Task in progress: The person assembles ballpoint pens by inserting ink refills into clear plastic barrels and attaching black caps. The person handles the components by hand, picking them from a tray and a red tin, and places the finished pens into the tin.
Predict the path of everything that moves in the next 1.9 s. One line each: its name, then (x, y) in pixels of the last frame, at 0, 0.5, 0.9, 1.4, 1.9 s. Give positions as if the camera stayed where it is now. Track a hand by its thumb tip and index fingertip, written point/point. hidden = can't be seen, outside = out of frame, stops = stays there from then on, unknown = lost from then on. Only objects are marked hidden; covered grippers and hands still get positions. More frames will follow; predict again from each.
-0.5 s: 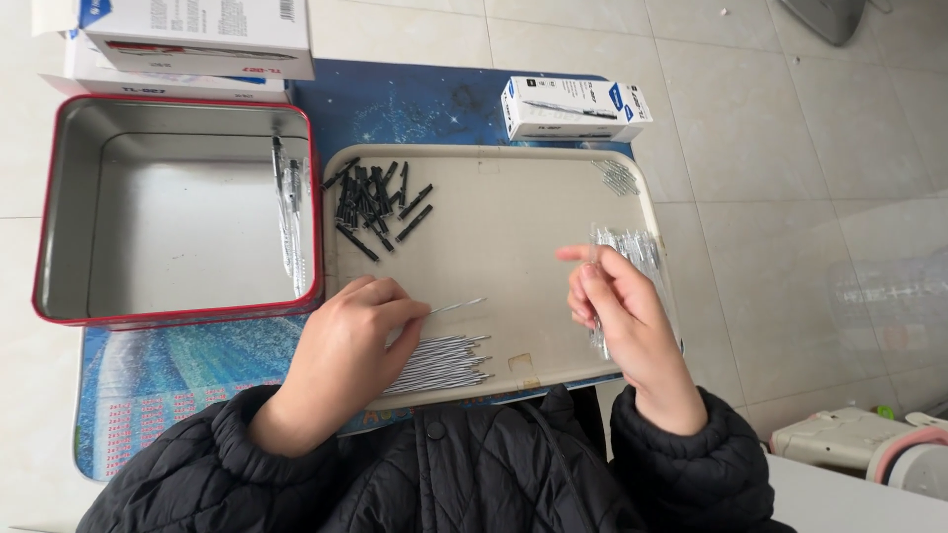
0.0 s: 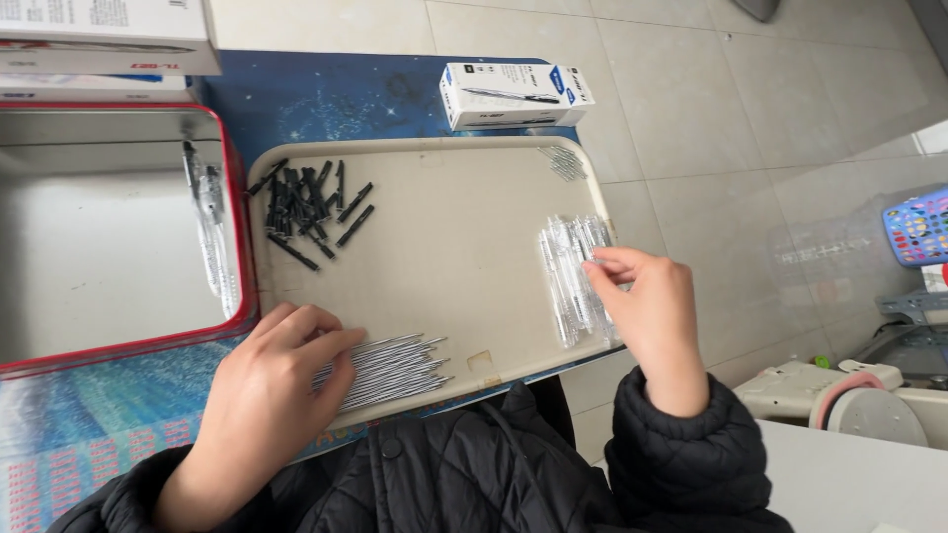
clear ballpoint pen with black cap: (197, 207) (197, 207) (197, 207) (199, 201) (121, 150)
left hand: (342, 351)/(357, 337) (343, 346)/(358, 331) (349, 357)/(357, 351) (194, 242)/(173, 241) (125, 237)/(97, 242)
right hand: (591, 267)/(594, 255) (576, 272)/(590, 254) (581, 265)/(595, 246) (518, 288)/(517, 272) (510, 292)/(507, 282)

